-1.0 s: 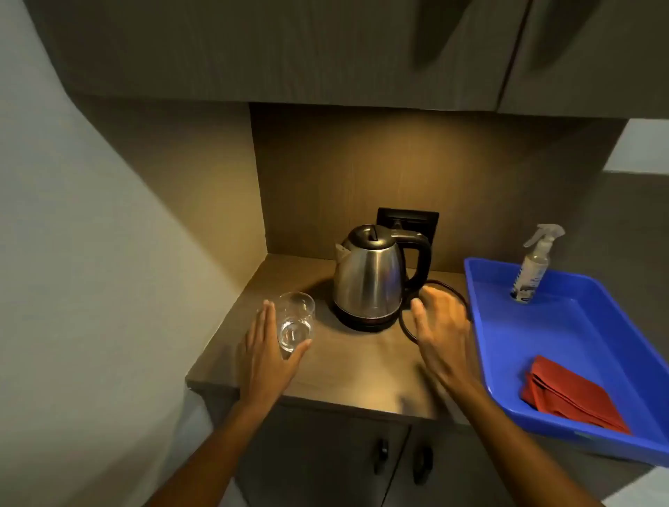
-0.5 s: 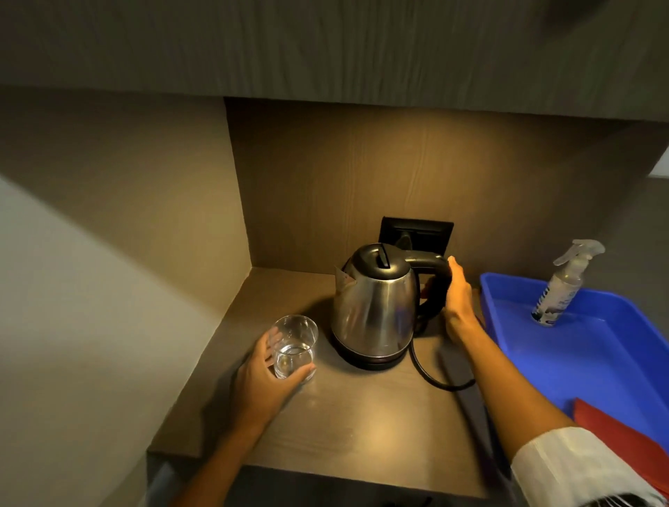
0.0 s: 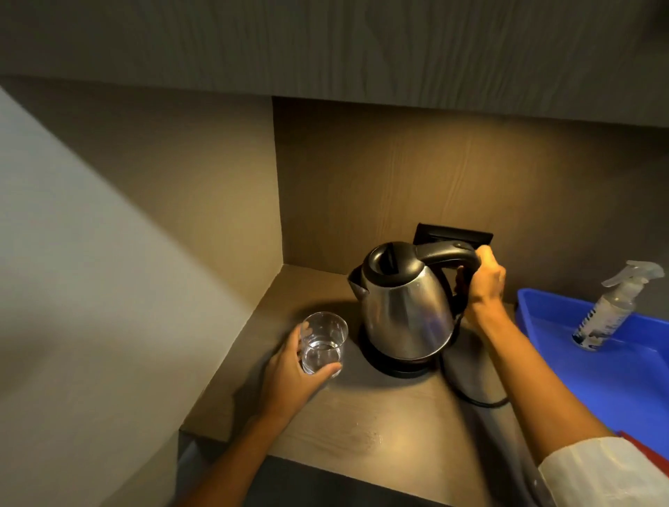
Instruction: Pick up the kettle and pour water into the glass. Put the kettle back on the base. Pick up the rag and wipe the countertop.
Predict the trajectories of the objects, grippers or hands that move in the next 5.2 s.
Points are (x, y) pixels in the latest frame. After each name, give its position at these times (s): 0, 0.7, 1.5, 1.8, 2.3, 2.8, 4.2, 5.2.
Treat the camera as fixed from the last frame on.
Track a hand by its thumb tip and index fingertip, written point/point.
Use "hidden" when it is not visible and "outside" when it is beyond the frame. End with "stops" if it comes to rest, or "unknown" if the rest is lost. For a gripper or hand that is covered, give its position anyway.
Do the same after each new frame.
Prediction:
steel electric kettle: (406, 303) (408, 307) (393, 299) (392, 302) (403, 307) (409, 305) (401, 310) (401, 310)
red rag: (648, 452) (648, 452) (648, 452) (648, 452) (648, 452) (648, 452) (648, 452) (487, 429)
left hand: (341, 367)/(302, 322) (340, 367)/(302, 322) (342, 367)/(305, 322) (342, 369)/(306, 321) (340, 367)/(306, 320) (338, 367)/(300, 323) (493, 412)/(503, 390) (484, 419)/(453, 390)
right hand: (473, 251)/(462, 269) (420, 214)/(431, 249) (381, 205)/(409, 241) (377, 211)/(403, 246) (427, 220)/(442, 254) (489, 269)/(475, 281) (581, 394)/(573, 383) (497, 410)/(504, 379)

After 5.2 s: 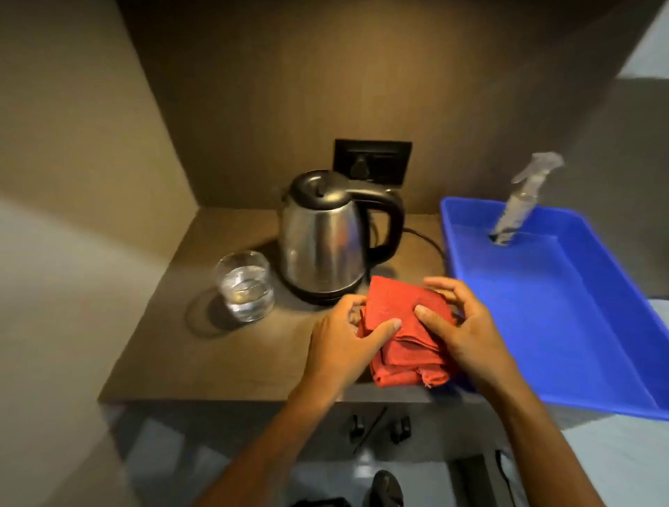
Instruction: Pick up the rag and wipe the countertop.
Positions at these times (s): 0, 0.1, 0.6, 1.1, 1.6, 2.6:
clear drinking glass: (246, 286) (246, 286) (244, 283) (187, 285) (149, 304) (213, 299)
red rag: (408, 331) (364, 346) (331, 337) (240, 313) (198, 336) (284, 335)
left hand: (401, 324)/(375, 304) (355, 326)/(331, 298) (273, 300)/(215, 267) (219, 297)/(162, 269) (185, 314)/(123, 285) (259, 307)/(206, 258)
right hand: (415, 313)/(420, 285) (389, 325)/(391, 300) (325, 355)/(346, 312) (246, 327)/(259, 294) (200, 349)/(196, 314) (322, 323)/(336, 303)

